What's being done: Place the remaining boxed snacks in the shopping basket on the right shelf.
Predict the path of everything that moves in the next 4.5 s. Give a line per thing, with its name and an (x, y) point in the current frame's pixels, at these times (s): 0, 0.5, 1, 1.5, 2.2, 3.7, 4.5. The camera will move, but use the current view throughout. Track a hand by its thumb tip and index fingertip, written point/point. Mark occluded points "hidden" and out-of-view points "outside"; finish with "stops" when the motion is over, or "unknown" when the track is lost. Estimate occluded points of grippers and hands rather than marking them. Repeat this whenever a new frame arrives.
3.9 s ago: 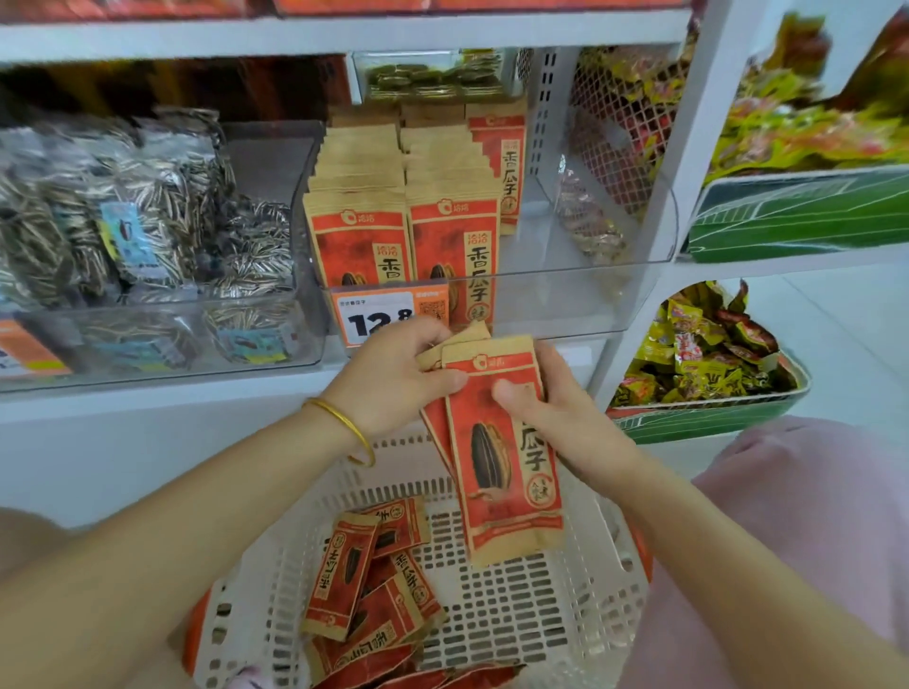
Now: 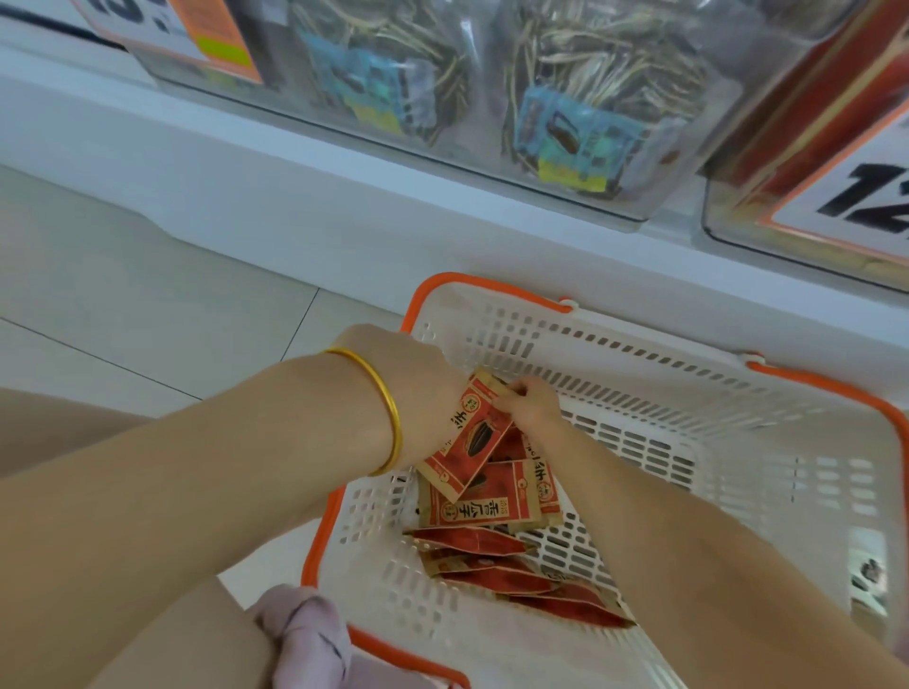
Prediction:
stack of red sunflower seed packets: (472, 433) (590, 473) (741, 487) (856, 615) hidden hidden hidden
stack of red sunflower seed packets: (486, 494) (486, 494) (486, 494) (486, 494) (486, 494) (486, 494) (529, 464)
right hand: (496, 401)/(502, 396) (653, 430)/(667, 430) (781, 485)/(795, 442) (743, 571)/(861, 415) outside (556, 490)/(559, 462) (547, 468)/(555, 457)

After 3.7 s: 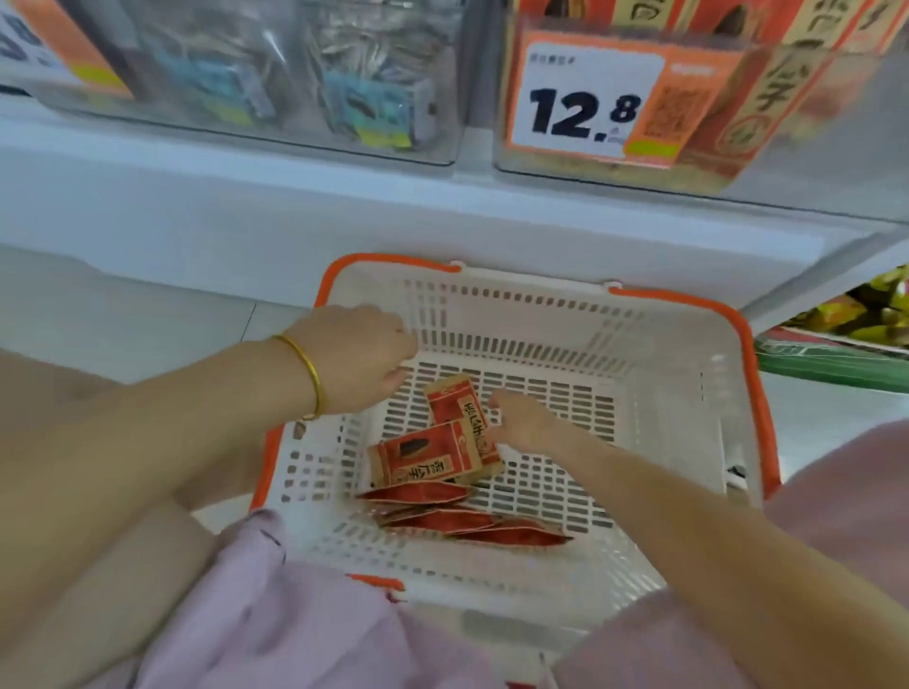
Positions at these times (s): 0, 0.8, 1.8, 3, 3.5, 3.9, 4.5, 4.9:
stack of red sunflower seed packets: (438, 443) (461, 420) (517, 374) (588, 410) outside outside outside outside
left hand: (417, 363)/(420, 344) (422, 352)/(415, 340) (466, 364)/(466, 365) (622, 390)/(614, 352) outside outside outside (817, 93)/(821, 34)
right hand: (478, 431)/(483, 410) (476, 420)/(486, 412) (543, 394)/(539, 370) (621, 316)/(642, 286) outside (855, 69)/outside (812, 82)/outside outside

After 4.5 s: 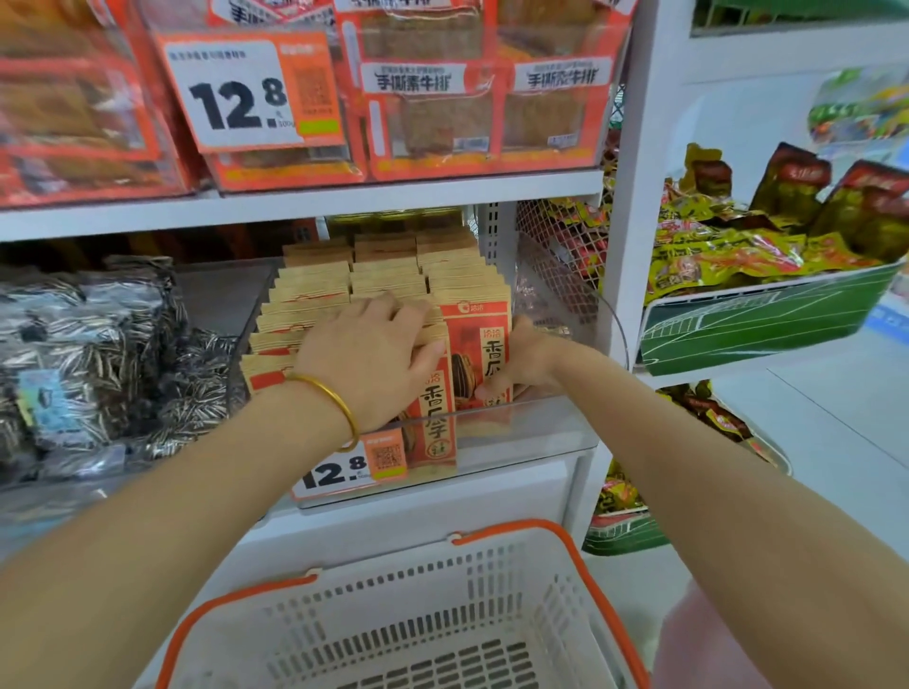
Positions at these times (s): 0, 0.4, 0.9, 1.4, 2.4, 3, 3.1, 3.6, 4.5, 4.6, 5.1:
stack of red sunflower seed packets: outside outside outside outside (447, 672) (446, 642) (460, 640) (500, 576) (491, 361) (500, 370) (500, 370)
left hand: (443, 334)/(430, 292) (400, 476)/(406, 436) outside outside (324, 613)/(331, 620) (393, 519)/(415, 580) (427, 525)/(422, 571) (466, 472)/(464, 475) (441, 325)/(437, 271) (427, 364)/(435, 311) outside/(293, 674)
right hand: (474, 402)/(497, 337) (482, 391)/(503, 369) outside outside (469, 643)/(465, 641) (443, 569)/(442, 569) (455, 565)/(459, 566) (491, 607)/(479, 511) (468, 399)/(489, 353) (489, 395)/(524, 344) outside

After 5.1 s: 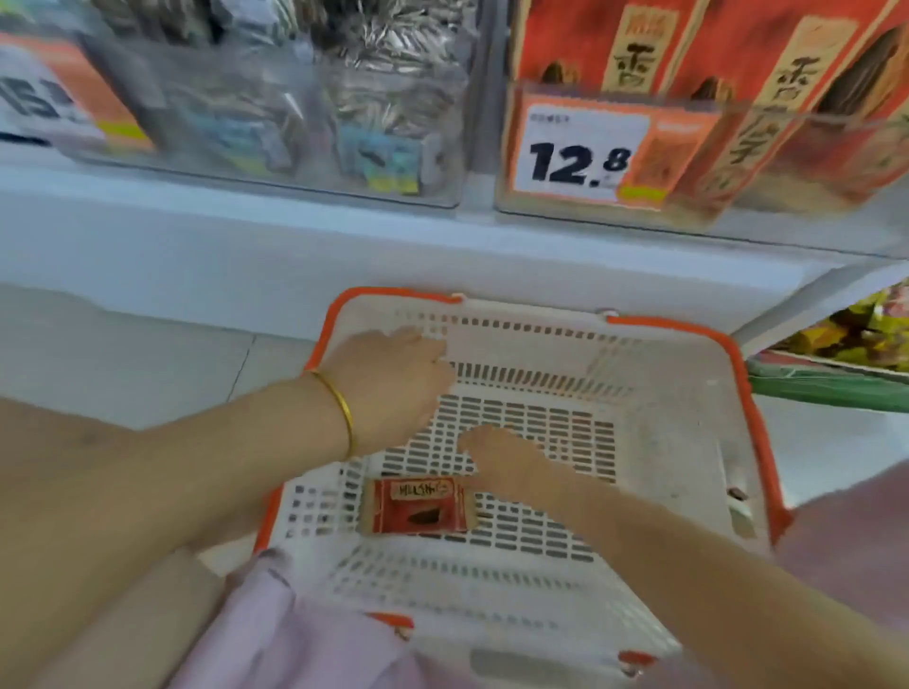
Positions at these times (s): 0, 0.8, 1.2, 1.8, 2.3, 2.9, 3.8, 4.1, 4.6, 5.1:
stack of red sunflower seed packets: (859, 114) (859, 114) (859, 114) (859, 114) (859, 114) (859, 114) outside outside stops
red sunflower seed packet: (418, 506) (515, 417) outside outside outside outside stops
left hand: (445, 385)/(449, 369) (495, 366)/(487, 331) outside outside outside outside outside outside outside outside
right hand: (462, 464)/(465, 437) (540, 436)/(535, 420) outside outside outside outside outside outside outside outside

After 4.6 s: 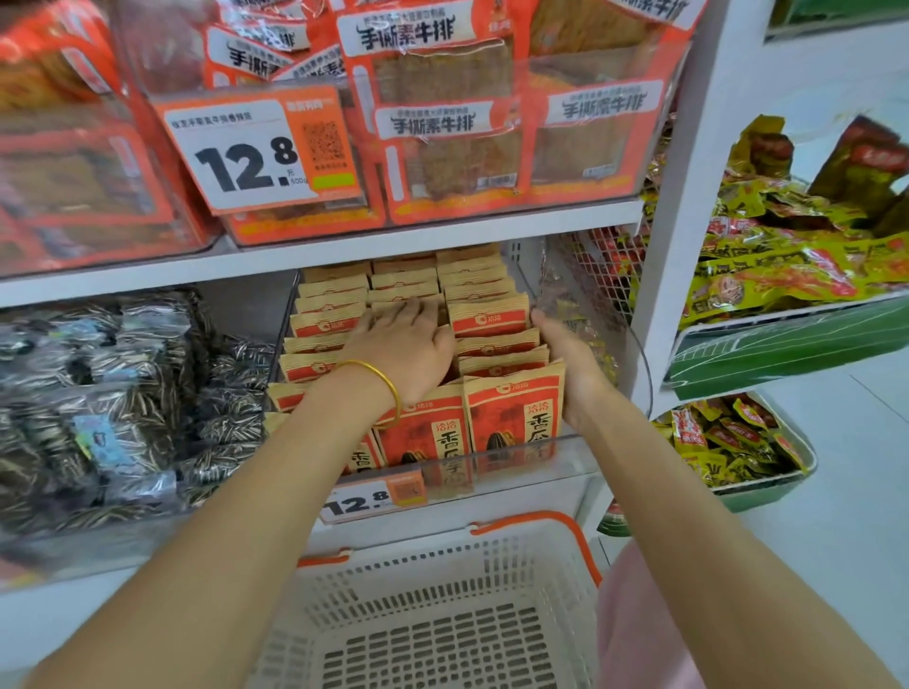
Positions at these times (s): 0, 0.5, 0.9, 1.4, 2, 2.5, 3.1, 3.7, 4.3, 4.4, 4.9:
clear plastic bin of red packets: (454, 476) (454, 476) (454, 476) (454, 476) (454, 476) (454, 476) (455, 461) (464, 432) (483, 429) stops
clear plastic bin of transparent seed bags: (99, 540) (99, 540) (99, 540) (99, 540) (99, 540) (99, 540) (99, 540) (99, 540) (145, 528) (149, 525) (141, 512)
left hand: (446, 319)/(434, 292) (493, 341)/(481, 296) (445, 307)/(439, 275) (395, 339)/(393, 304) (385, 330)/(385, 292) (355, 434)/(361, 413) (344, 467)/(354, 451) (343, 439)/(358, 431) (91, 559)/(110, 528) (58, 563)/(78, 528) (37, 536)/(85, 505)
right hand: (523, 292)/(503, 314) (536, 335)/(533, 300) (530, 334)/(526, 287) (448, 339)/(470, 298) (441, 327)/(466, 286) (448, 453)/(436, 440) (450, 454)/(435, 451) (452, 432)/(438, 426) (219, 529)/(220, 519) (188, 536)/(193, 520) (156, 513)/(165, 512)

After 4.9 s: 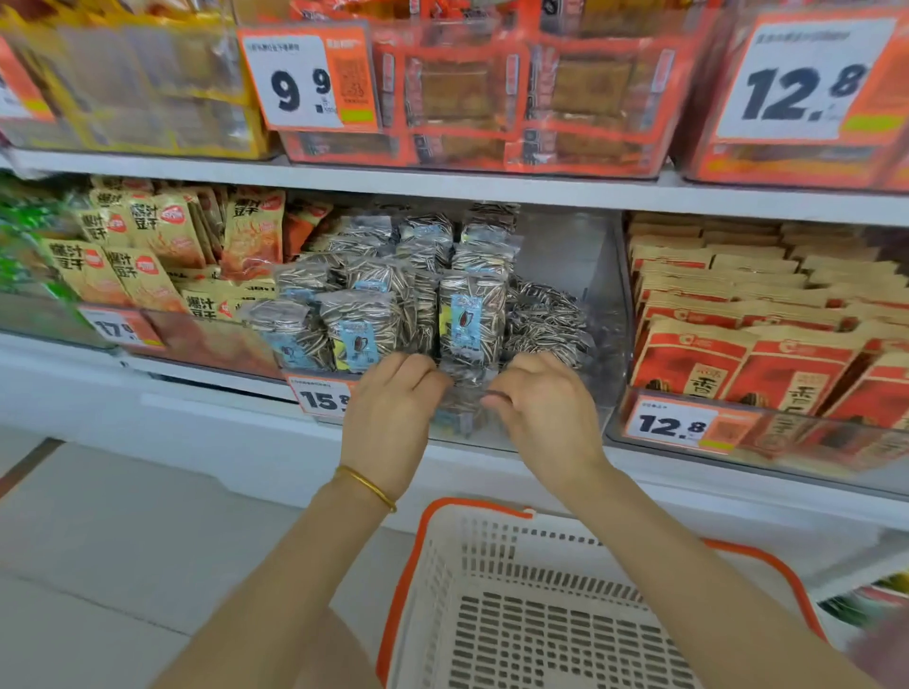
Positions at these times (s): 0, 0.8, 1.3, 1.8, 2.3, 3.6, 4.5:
clear plastic bin of transparent seed bags: (443, 405) (464, 379) (460, 387) stops
transparent seed bag with blue label: (472, 321) (472, 321) (485, 301) stops
left hand: (420, 394)/(439, 382) (434, 363)/(455, 356) (415, 267)/(402, 223) (433, 275)/(415, 250) (450, 267)/(426, 246) (463, 252)/(453, 208) (453, 257)/(448, 224)
right hand: (488, 410)/(498, 411) (499, 368)/(505, 370) (483, 310)/(533, 266) (467, 301)/(498, 270) (461, 305)/(489, 269) (510, 243)/(527, 247) (488, 251)/(515, 241)

